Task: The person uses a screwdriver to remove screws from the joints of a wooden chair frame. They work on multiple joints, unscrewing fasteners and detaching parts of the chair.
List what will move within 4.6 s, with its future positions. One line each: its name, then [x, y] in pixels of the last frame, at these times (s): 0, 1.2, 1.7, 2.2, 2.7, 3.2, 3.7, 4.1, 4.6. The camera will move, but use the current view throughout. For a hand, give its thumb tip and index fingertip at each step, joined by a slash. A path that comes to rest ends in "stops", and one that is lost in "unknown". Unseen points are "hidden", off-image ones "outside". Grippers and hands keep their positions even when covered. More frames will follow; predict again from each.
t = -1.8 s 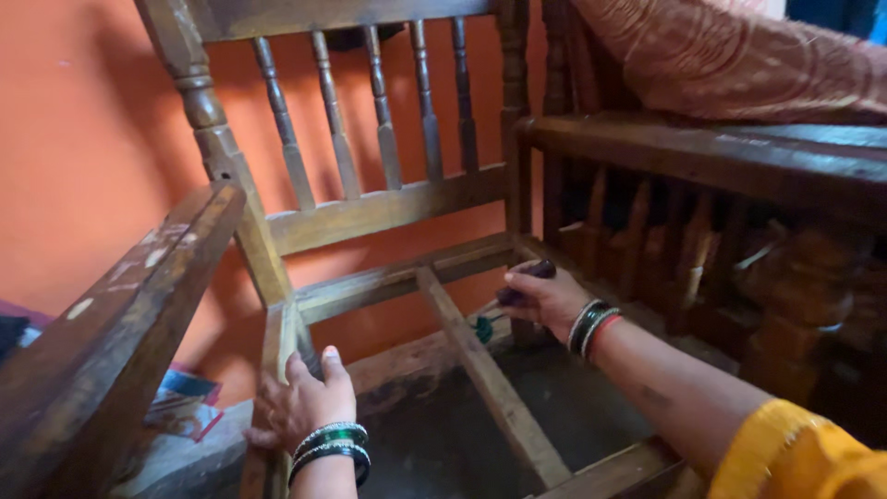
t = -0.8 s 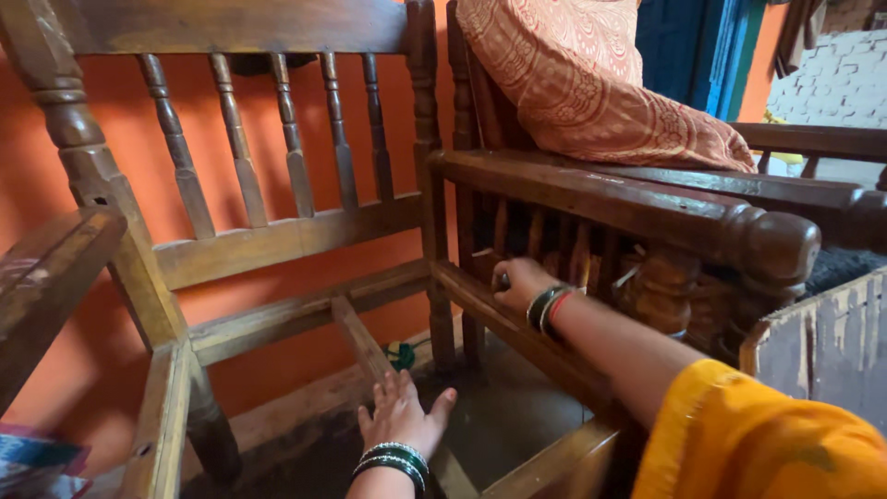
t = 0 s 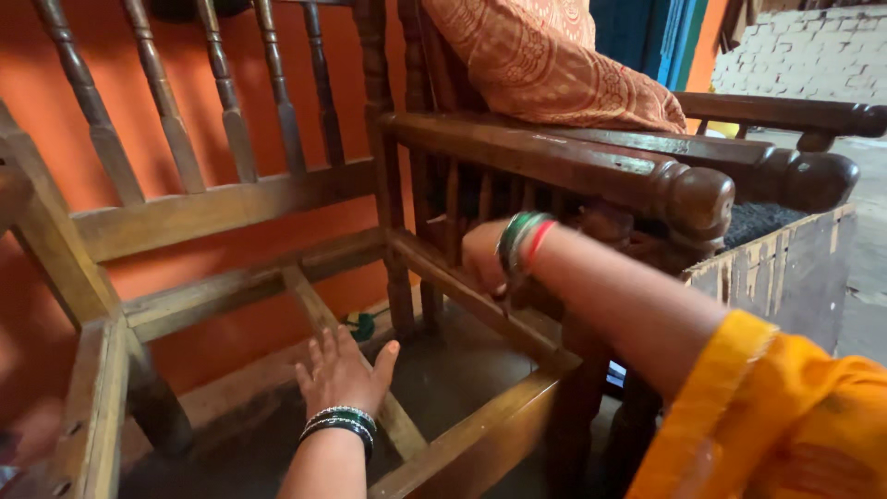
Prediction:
dark-handled screwdriver: [502, 295] hidden hidden [447, 225] [434, 226] [434, 222] [434, 222] [434, 222] [408, 247]
left hand: [392, 342]/[336, 323] [384, 341]/[335, 324] [389, 340]/[340, 318] [392, 341]/[341, 316] [385, 332]/[330, 310] [393, 344]/[340, 320] [390, 347]/[337, 318] [387, 326]/[329, 298] [378, 348]/[337, 332]
right hand: [498, 285]/[493, 284] [526, 294]/[520, 293] [473, 291]/[472, 289] [462, 276]/[452, 263] [439, 270]/[432, 262] [400, 248]/[417, 263] [409, 246]/[414, 241] [432, 266]/[436, 264] [443, 260]/[433, 255]

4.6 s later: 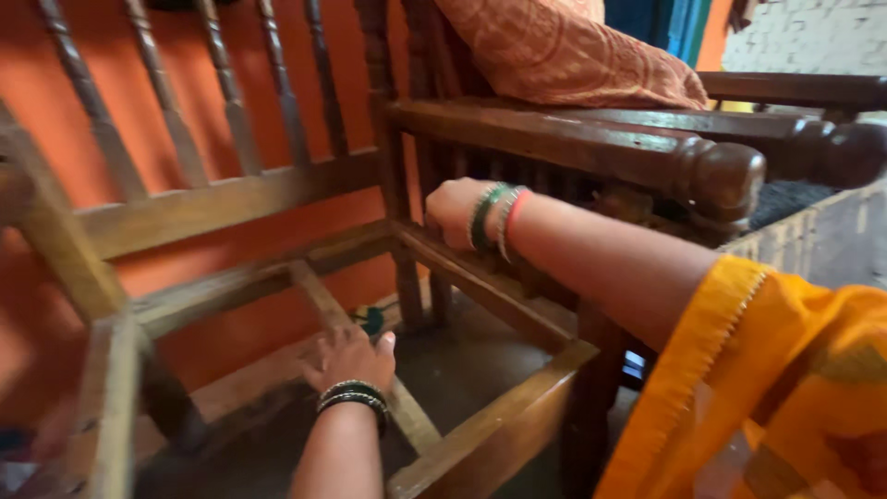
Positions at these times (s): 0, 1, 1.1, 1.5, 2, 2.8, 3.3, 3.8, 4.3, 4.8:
dark-handled screwdriver: [417, 232] [364, 285] [325, 268] [242, 283] [290, 266] [300, 263] [232, 281] [256, 284] [224, 286] [260, 274]
left hand: [388, 333]/[347, 318] [214, 304]/[186, 320] [191, 305]/[153, 317] [164, 339]/[114, 355] [182, 327]/[122, 339] [186, 324]/[133, 340] [193, 325]/[140, 339] [193, 326]/[144, 340] stops
right hand: [453, 244]/[442, 239] [382, 288]/[361, 287] [336, 277]/[320, 268] [249, 287]/[245, 283] [293, 270]/[298, 267] [300, 271]/[305, 263] [245, 298]/[249, 296] [263, 292]/[270, 292] [229, 295]/[234, 290] [266, 288]/[269, 293]

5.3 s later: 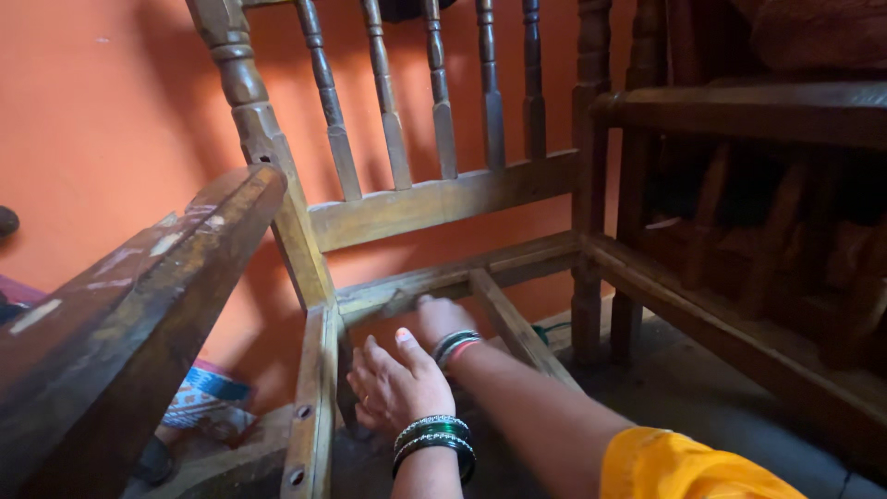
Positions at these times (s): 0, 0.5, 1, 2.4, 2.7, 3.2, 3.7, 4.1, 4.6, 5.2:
dark-handled screwdriver: [413, 299] [431, 291] [449, 283] hidden hidden [441, 276] [432, 280] stops
left hand: [405, 334]/[366, 340] [408, 330]/[372, 335] [404, 332]/[369, 340] [406, 321]/[364, 330] [404, 316]/[365, 326] [404, 318]/[367, 328] [410, 318]/[378, 327] [411, 315]/[377, 324] [410, 319]/[374, 327] [415, 308]/[367, 309]
right hand: [417, 320]/[428, 314] [474, 292]/[473, 295] [457, 294]/[457, 297] [457, 285]/[459, 288] [441, 291]/[446, 294] [446, 288]/[450, 291] [439, 296]/[444, 298] [464, 285]/[468, 287] [456, 285]/[464, 288] [433, 313]/[443, 311]

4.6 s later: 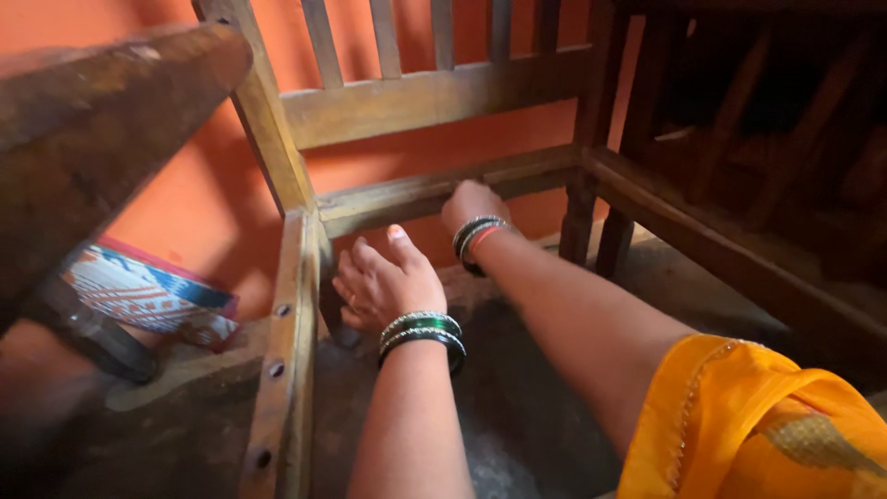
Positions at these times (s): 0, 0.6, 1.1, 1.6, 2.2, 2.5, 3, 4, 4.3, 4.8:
dark-handled screwdriver: [423, 198] [423, 201] [420, 201] [431, 203] [399, 222] [381, 242] [374, 226] [344, 242] [340, 235] [343, 252]
left hand: [397, 229]/[356, 238] [403, 218]/[349, 218] [334, 293]/[278, 272] [346, 278]/[291, 279] [332, 265]/[306, 291] [328, 261]/[303, 291] [326, 264]/[298, 286] [319, 263]/[296, 289] [320, 264]/[298, 290] [297, 259]/[288, 289]
right hand: [449, 201]/[458, 205] [423, 230]/[434, 228] [428, 221]/[432, 225] [435, 220]/[437, 226] [404, 234]/[409, 236] [388, 254]/[394, 255] [376, 237]/[382, 229] [343, 252]/[347, 250] [340, 249]/[347, 242] [349, 253]/[351, 250]

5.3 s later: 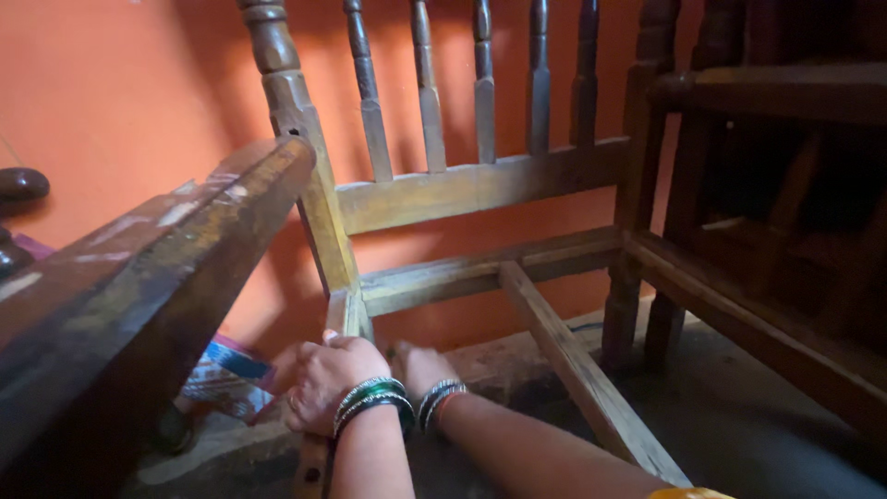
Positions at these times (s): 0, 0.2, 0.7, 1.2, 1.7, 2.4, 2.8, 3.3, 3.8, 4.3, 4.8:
dark-handled screwdriver: [392, 353] [382, 328] [385, 324] [382, 317] [378, 318] [376, 317] [389, 317] [389, 323] stops
left hand: [326, 330]/[318, 356] [330, 330]/[322, 357] [335, 331]/[325, 360] [340, 331]/[326, 360] [340, 330]/[323, 360] [345, 330]/[327, 361] stops
right hand: [391, 353]/[395, 346] [380, 341]/[381, 330] [392, 331]/[397, 323] [394, 345]/[394, 314] [381, 349]/[387, 320] [381, 343]/[384, 317] [387, 327]/[388, 319] [401, 343]/[401, 329] [387, 342]/[394, 325] [381, 339]/[388, 327] [379, 337]/[391, 331]

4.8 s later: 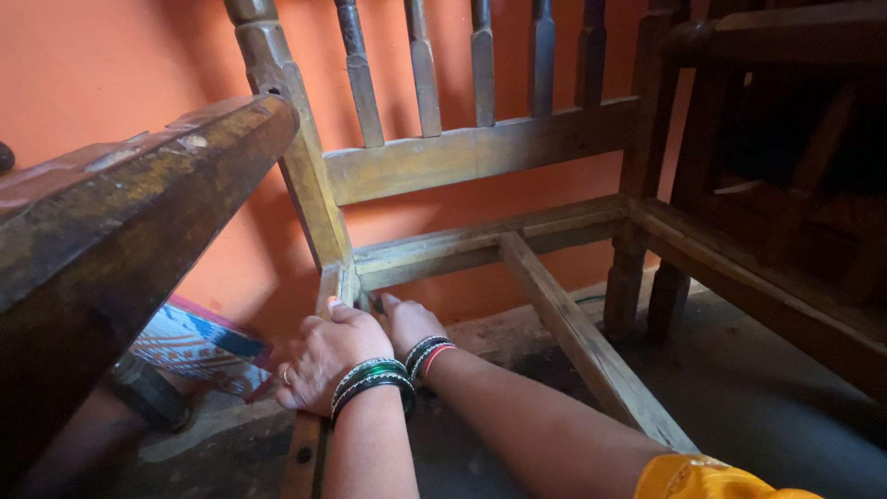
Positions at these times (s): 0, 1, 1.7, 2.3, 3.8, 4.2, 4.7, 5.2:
dark-handled screwdriver: [377, 302] [387, 299] [405, 314] [380, 280] [381, 286] [380, 271] [402, 301] [355, 293]
left hand: [333, 301]/[319, 337] [336, 300]/[320, 335] [321, 299]/[319, 333] [308, 289]/[317, 334] stops
right hand: [372, 314]/[385, 308] [392, 296]/[391, 298] [408, 313]/[397, 303] [384, 283]/[381, 274] [385, 293]/[380, 283] [385, 271]/[384, 263] [413, 280]/[401, 278] [352, 304]/[347, 297]

